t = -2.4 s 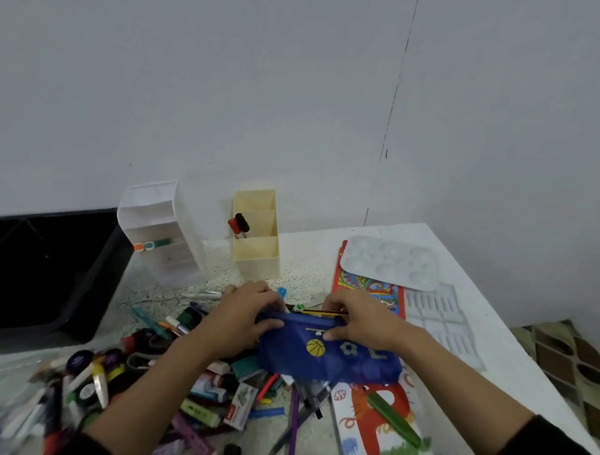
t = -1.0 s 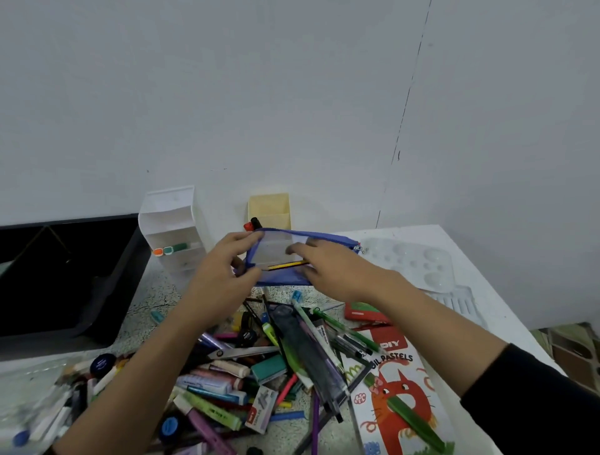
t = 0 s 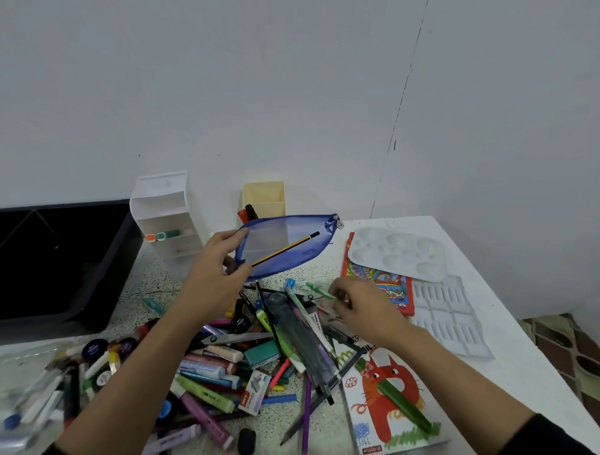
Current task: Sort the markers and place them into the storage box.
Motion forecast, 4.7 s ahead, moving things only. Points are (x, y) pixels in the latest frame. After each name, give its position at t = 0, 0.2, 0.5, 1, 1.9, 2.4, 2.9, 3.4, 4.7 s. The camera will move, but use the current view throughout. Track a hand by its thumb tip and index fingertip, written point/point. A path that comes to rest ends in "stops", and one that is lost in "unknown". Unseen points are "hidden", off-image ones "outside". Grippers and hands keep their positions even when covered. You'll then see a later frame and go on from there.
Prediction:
blue mesh pencil pouch: (286, 245) (274, 248) (258, 265) (234, 247) (226, 265) (249, 248) (251, 252) (213, 263) (262, 254)
yellow and black pencil: (285, 249) (273, 252) (259, 273) (236, 258) (232, 273) (251, 255) (252, 257) (218, 272) hidden
green pen: (322, 292) (322, 248) (256, 248) (238, 259) (228, 278) (243, 264) (246, 266) (216, 278) hidden
pale mint pen: (305, 314) (305, 314) (305, 314) (304, 313) (230, 236) (255, 258) (257, 261) (223, 278) hidden
purple and white pen: hidden hidden hidden hidden (316, 353) (316, 353) (311, 330) (185, 215) hidden
left hand: (245, 259)/(249, 224) (236, 263)/(239, 226) (240, 274)/(247, 238) (191, 270)/(196, 237) (206, 278)/(211, 238) (205, 270)/(211, 235) (209, 271)/(213, 236) (187, 278)/(192, 239) (200, 253)/(228, 247)
right hand: (332, 299)/(332, 299) (321, 250)/(317, 254) (264, 251)/(258, 244) (293, 279)/(304, 293) (227, 235)/(223, 231) (304, 294)/(310, 300) (293, 293)/(298, 296) (207, 221)/(190, 206) (304, 233)/(303, 229)

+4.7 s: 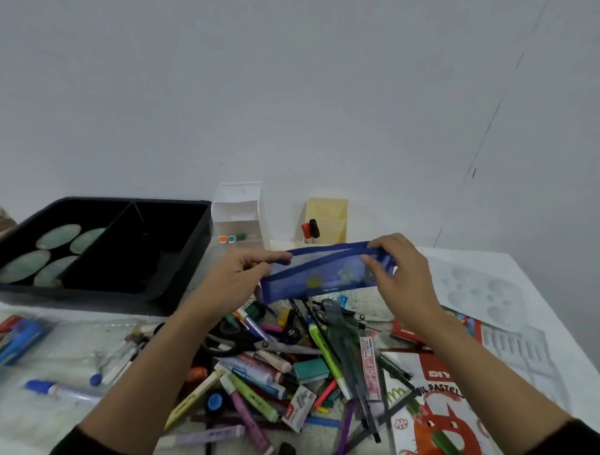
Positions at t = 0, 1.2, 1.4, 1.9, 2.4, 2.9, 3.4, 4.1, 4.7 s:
blue mesh pencil pouch: (323, 271) (400, 270) (404, 270) (402, 274) (411, 270) (411, 263) (400, 270) stops
flat pink pencil lead case: (369, 367) (369, 367) (369, 367) (371, 371) (424, 301) (408, 270) (387, 275) stops
translucent gray ruler: (347, 355) (347, 355) (347, 355) (347, 355) (347, 355) (347, 355) (346, 348) (391, 323) (400, 270)
left hand: (266, 260)/(293, 259) (382, 304)/(382, 286) (372, 299)/(373, 293) (355, 304)/(362, 303) (393, 300)/(381, 286) (377, 265)/(381, 262) (372, 270)/(368, 267) (362, 266)/(369, 266) (370, 285)/(383, 262)
right hand: (367, 255)/(367, 252) (421, 269)/(426, 269) (394, 292)/(396, 295) (358, 340)/(375, 337) (452, 273)/(452, 279) (433, 258)/(436, 256) (348, 324)/(369, 330) (390, 313)/(390, 308) (408, 255)/(413, 259)

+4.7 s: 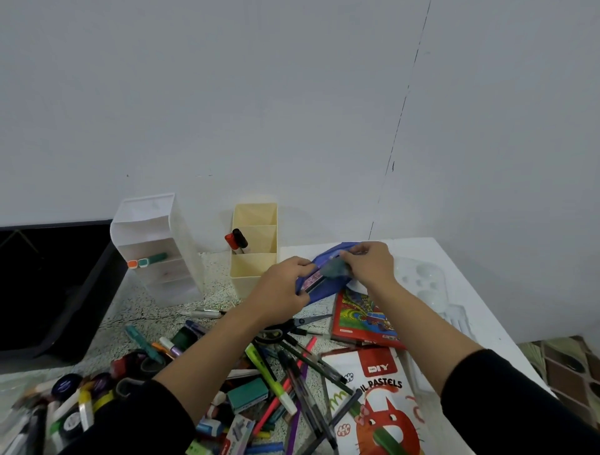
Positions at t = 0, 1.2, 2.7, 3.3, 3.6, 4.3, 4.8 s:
black-capped pen: hidden (308, 355) (231, 269) (220, 269) stops
black-capped pen: (323, 335) (328, 332) (240, 268) (227, 269) stops
clear pen with black cap: (298, 392) (298, 392) (298, 392) (309, 411) (311, 410) (268, 307) (234, 263)
gray pen with black cap: (321, 422) (321, 422) (321, 422) (322, 424) (329, 424) (309, 309) (266, 253)
left hand: (304, 290)/(316, 264) (312, 353)/(318, 348) (234, 277)/(236, 261) (293, 399)/(298, 389) (297, 415)/(299, 401) (270, 330)/(269, 315) (235, 266)/(237, 261)
right hand: (340, 253)/(345, 256) (335, 333)/(335, 330) (237, 274)/(233, 253) (301, 394)/(302, 378) (317, 418)/(313, 391) (318, 310)/(302, 311) (260, 251)/(255, 261)

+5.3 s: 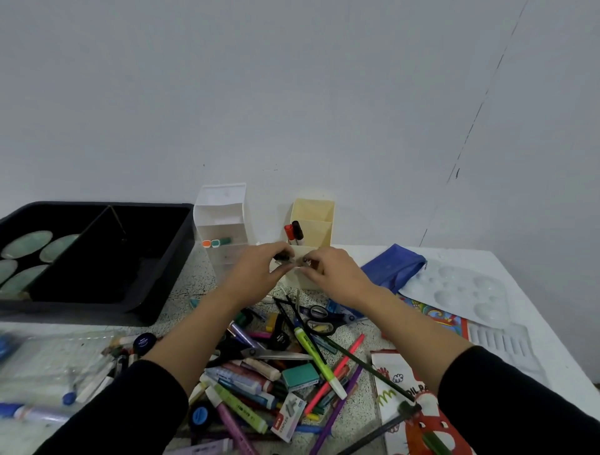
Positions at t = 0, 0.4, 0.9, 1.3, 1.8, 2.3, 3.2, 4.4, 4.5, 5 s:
neon yellow-green highlighter: (319, 361) (319, 361) (319, 360) (306, 331) (260, 323) (258, 303) (237, 246) (238, 245) (239, 244) (232, 246)
lavender highlighter: (234, 379) (234, 379) (234, 379) (234, 379) (216, 383) (216, 344) (212, 246) (219, 243) (221, 243) (223, 246)
left hand: (294, 266)/(294, 258) (292, 272)/(298, 246) (295, 331)/(294, 326) (270, 340)/(278, 329) (231, 402)/(237, 374) (227, 355)/(229, 344) (221, 250)/(225, 238) (218, 241)/(215, 215) (220, 240)/(216, 218) (211, 249)/(204, 219)
right hand: (301, 266)/(307, 270) (306, 268)/(304, 259) (307, 348)/(310, 340) (308, 338)/(311, 330) (263, 328)/(271, 340) (255, 291)/(250, 300) (230, 248)/(230, 240) (237, 247)/(230, 239) (240, 249)/(232, 240) (235, 260)/(225, 232)

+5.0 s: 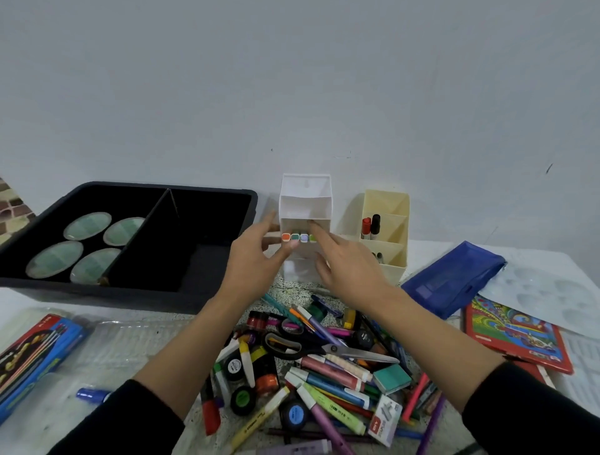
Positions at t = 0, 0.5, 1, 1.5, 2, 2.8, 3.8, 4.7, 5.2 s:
magenta highlighter: (325, 423) (325, 423) (334, 437) (337, 400) (285, 260) (269, 221) (279, 215) (290, 220) (288, 221)
pale peach highlighter: (349, 367) (336, 360) (344, 359) (345, 336) (366, 252) (319, 236) hidden hidden (318, 239)
left hand: (299, 240)/(289, 208) (320, 399)/(322, 385) (330, 427)/(332, 413) (330, 400)/(332, 385) (280, 284)/(286, 269) (284, 227)/(283, 220) (284, 222)/(280, 212) (291, 221)/(291, 210) (284, 220)/(292, 214)
right hand: (318, 253)/(307, 223) (339, 367)/(356, 359) (356, 367)/(350, 356) (357, 326)/(356, 329) (364, 243)/(374, 240) (318, 249)/(319, 235) (311, 228)/(310, 227) (321, 222)/(308, 222) (305, 304)/(304, 305)

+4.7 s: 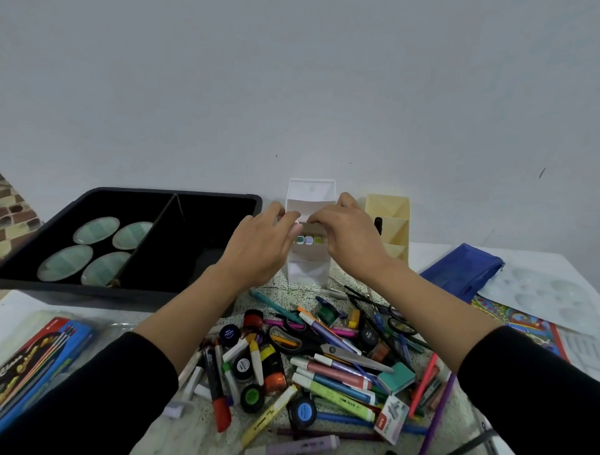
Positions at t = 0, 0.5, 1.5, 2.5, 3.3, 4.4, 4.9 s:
violet highlighter: (323, 332) (323, 332) (313, 323) (316, 243) (295, 236) stops
left hand: (298, 224)/(297, 213) (290, 223)/(298, 217) (289, 218)/(294, 212) (285, 224)/(298, 206) (288, 221)/(296, 219) (293, 230)/(297, 217) (296, 235)/(299, 208)
right hand: (326, 225)/(313, 224) (312, 303)/(311, 305) (316, 320)/(325, 314) (318, 239)/(315, 245) (284, 239)/(292, 226) (293, 237)/(294, 237) (293, 236)/(294, 234)

